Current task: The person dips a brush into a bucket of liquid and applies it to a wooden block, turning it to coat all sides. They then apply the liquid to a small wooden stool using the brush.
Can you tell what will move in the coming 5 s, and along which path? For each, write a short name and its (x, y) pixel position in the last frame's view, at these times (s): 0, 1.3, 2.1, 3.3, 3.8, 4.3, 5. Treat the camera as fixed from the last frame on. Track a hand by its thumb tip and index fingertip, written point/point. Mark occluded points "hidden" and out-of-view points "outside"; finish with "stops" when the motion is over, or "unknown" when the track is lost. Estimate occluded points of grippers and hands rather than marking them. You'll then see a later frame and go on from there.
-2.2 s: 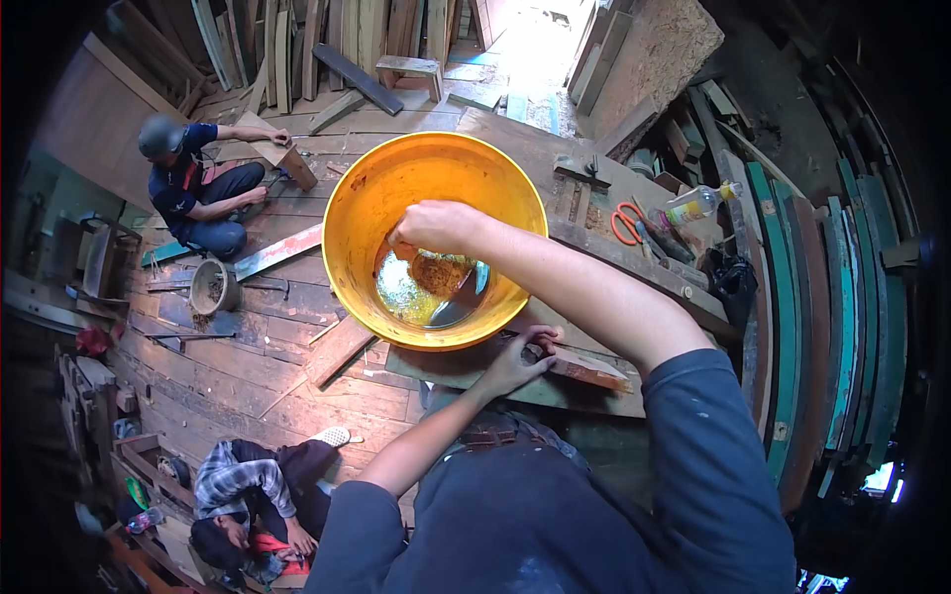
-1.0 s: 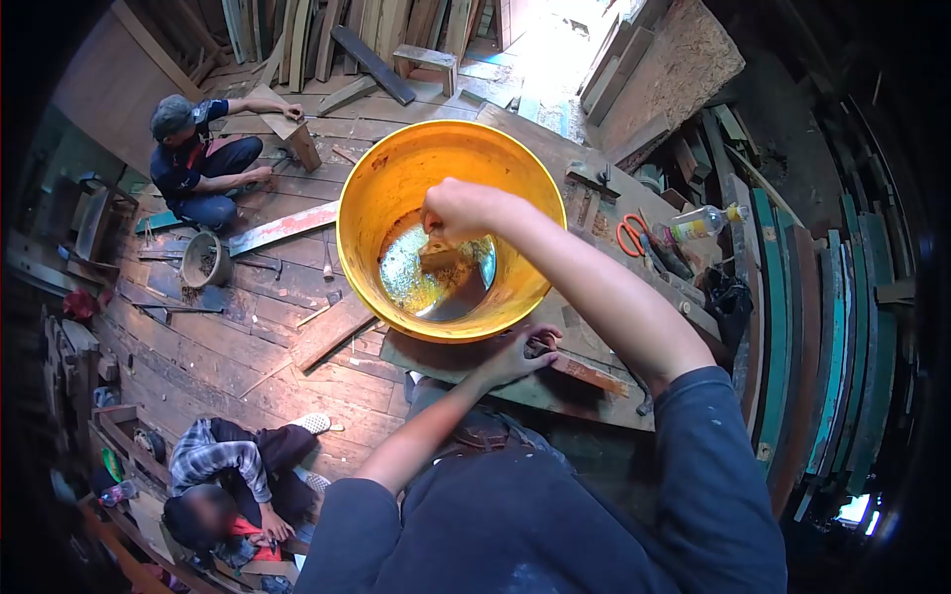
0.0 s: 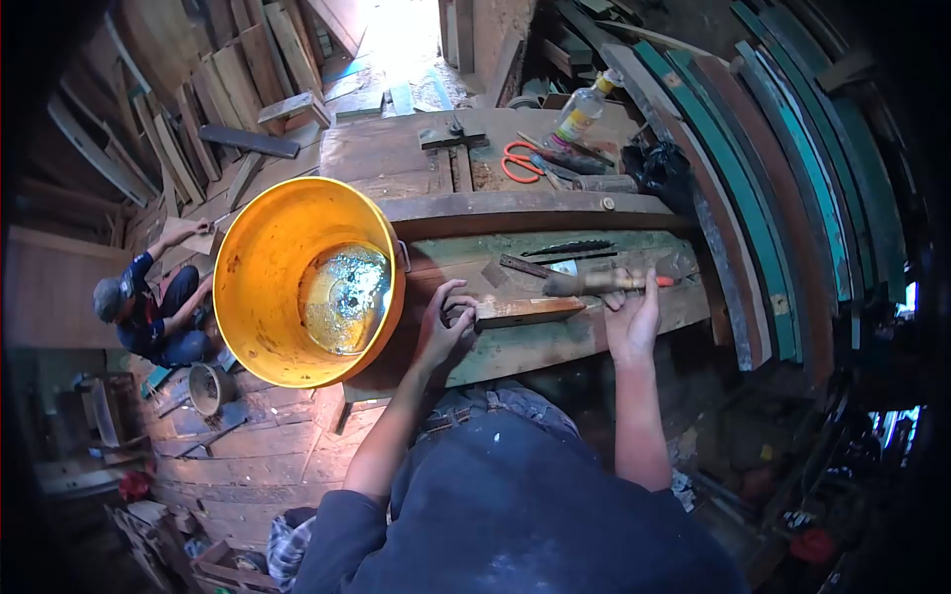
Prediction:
paintbrush with orange-tipped handle: (602, 282) (547, 294) (559, 315) (556, 326) (566, 324) (577, 314) (518, 326)
left hand: (473, 313)/(464, 286) (480, 328)/(465, 289) stops
right hand: (652, 272)/(634, 272) (559, 280)/(551, 281) (579, 304)/(576, 301) (571, 315)/(569, 315) (566, 317)/(568, 316) (578, 308)/(580, 306) (517, 332)/(523, 316)

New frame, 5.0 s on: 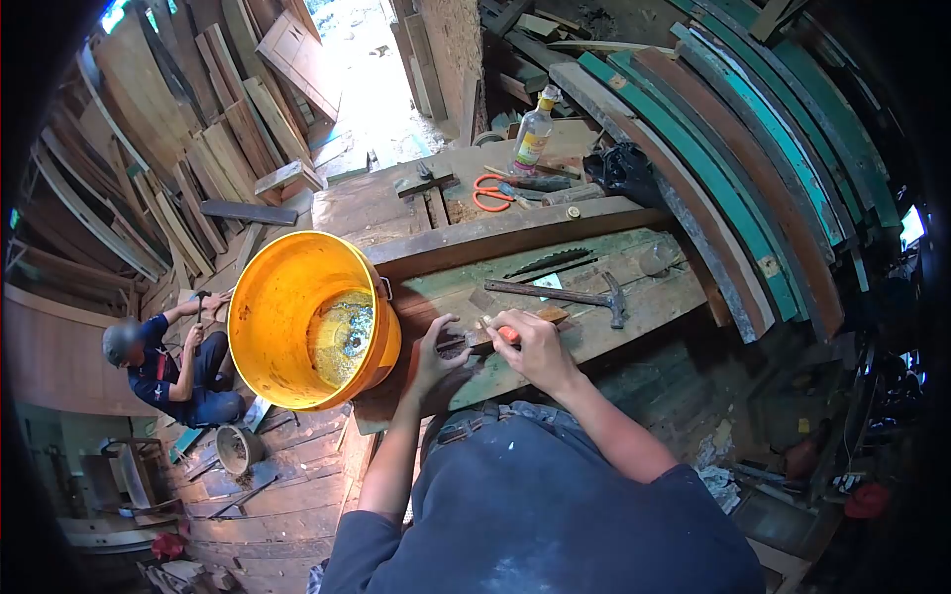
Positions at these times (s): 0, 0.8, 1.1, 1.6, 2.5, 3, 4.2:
paintbrush with orange-tipped handle: (495, 334) (508, 330) (572, 309) (590, 323) (595, 316) (602, 315) (522, 340)
wooden block with a hole: (513, 325) (502, 335) (509, 332) (510, 336) (512, 335) (510, 338) (496, 339)
right hand: (495, 340)/(497, 324) (506, 328)/(513, 323) (564, 309)/(571, 303) (590, 318)/(592, 317) (594, 310)/(594, 304) (601, 306)/(602, 303) (518, 338)/(520, 332)

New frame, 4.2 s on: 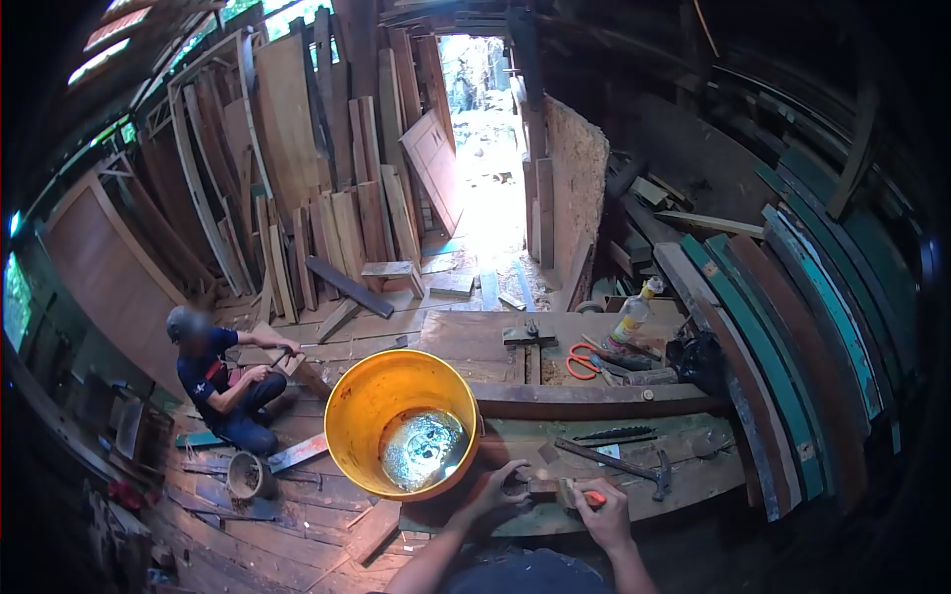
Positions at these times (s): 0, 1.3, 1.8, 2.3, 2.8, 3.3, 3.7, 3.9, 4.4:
paintbrush with orange-tipped handle: (580, 495) (570, 482) (600, 484) (605, 495) (627, 491) (612, 491) (625, 498) (602, 502) (618, 483)
right hand: (577, 492)/(580, 488) (571, 479)/(572, 471) (596, 483)/(595, 473) (604, 489)/(606, 482) (625, 492)/(626, 484) (614, 486)/(614, 482) (621, 497)/(622, 492) (603, 503)/(606, 497) (613, 481)/(615, 478)

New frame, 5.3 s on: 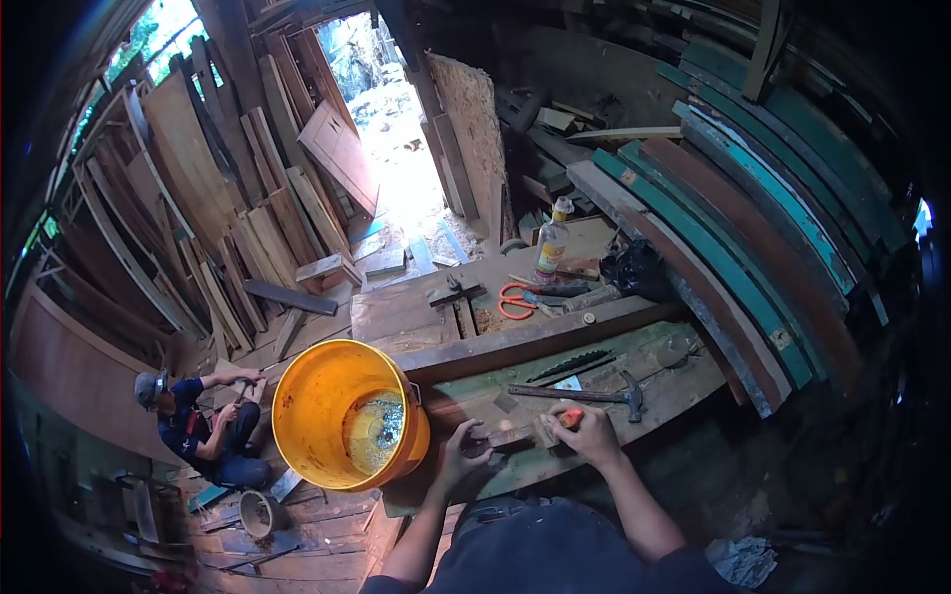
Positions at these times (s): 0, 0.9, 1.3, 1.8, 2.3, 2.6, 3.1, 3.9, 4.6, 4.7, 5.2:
paintbrush with orange-tipped handle: (554, 425) (549, 418) (620, 431) (661, 447) (643, 423) (650, 428) (697, 490) (634, 401) (500, 311) (508, 309) (502, 326)
wooden block with a hole: (522, 437) (521, 439) (536, 422) (542, 416) (511, 431) (515, 394) (498, 333) stops
left hand: (492, 452)/(480, 422) (493, 454)/(478, 425) (496, 443)/(487, 413) (504, 433)/(489, 408) (465, 441)/(453, 431) (466, 413)/(454, 404) (468, 365)/(460, 363) (478, 453)/(480, 447) (469, 422)/(458, 402) (458, 403)/(458, 390) (442, 389)/(452, 380)
right hand: (550, 420)/(555, 414) (543, 409)/(547, 404) (623, 418)/(625, 416) (672, 436)/(672, 433) (652, 411)/(652, 409) (660, 415)/(661, 413) (713, 483)/(712, 481) (642, 392)/(643, 389) (498, 321)/(499, 307) (504, 313)/(509, 301) (502, 331)/(506, 322)

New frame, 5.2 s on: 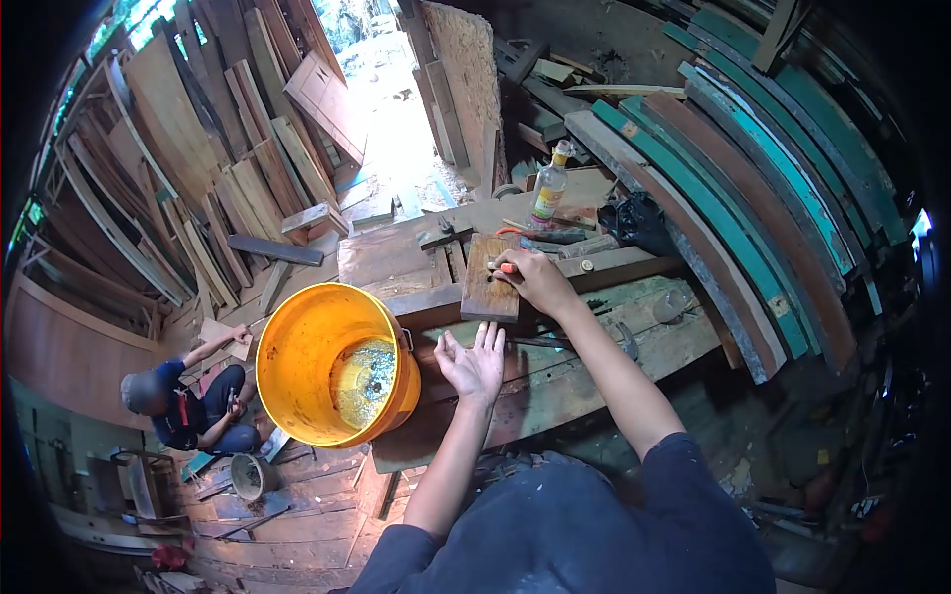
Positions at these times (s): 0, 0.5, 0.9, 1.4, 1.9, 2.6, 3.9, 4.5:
paintbrush with orange-tipped handle: (499, 269) (508, 257) (495, 282) (502, 251) (513, 268) (506, 273) (511, 298) (513, 270)
right hand: (500, 274)/(503, 264) (502, 257)/(508, 248) (496, 286)/(489, 274) (496, 241)/(503, 235) (523, 246)/(525, 248) (506, 281)/(504, 272) (530, 330)/(506, 311) (533, 290)/(527, 269)

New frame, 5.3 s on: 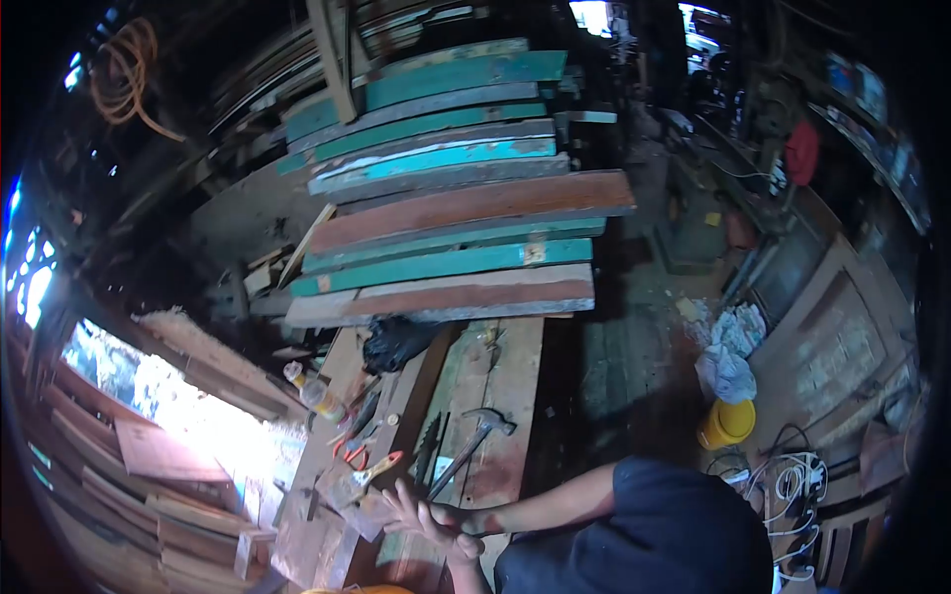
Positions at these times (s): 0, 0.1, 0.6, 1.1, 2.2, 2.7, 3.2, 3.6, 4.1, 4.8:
paintbrush with orange-tipped handle: (364, 480) (364, 480) (364, 480) (364, 480) (364, 480) (364, 480) (357, 478) (316, 464) outside outside
yellow plastic bucket: (357, 591) (357, 591) (357, 591) (357, 591) (357, 591) (357, 591) (357, 591) outside outside outside
left hand: (458, 536)/(405, 512) (477, 526)/(428, 496) (468, 519)/(411, 483) (451, 543)/(383, 494) (402, 554)/(342, 521) (373, 527)/(342, 505) outside outside outside outside
right hand: (451, 483)/(402, 469) (479, 497)/(420, 470) (454, 502)/(417, 467) (410, 512)/(381, 487) (417, 513)/(387, 510) (375, 486)/(329, 470) (385, 472)/(373, 462) (341, 469)/(330, 460) outside outside

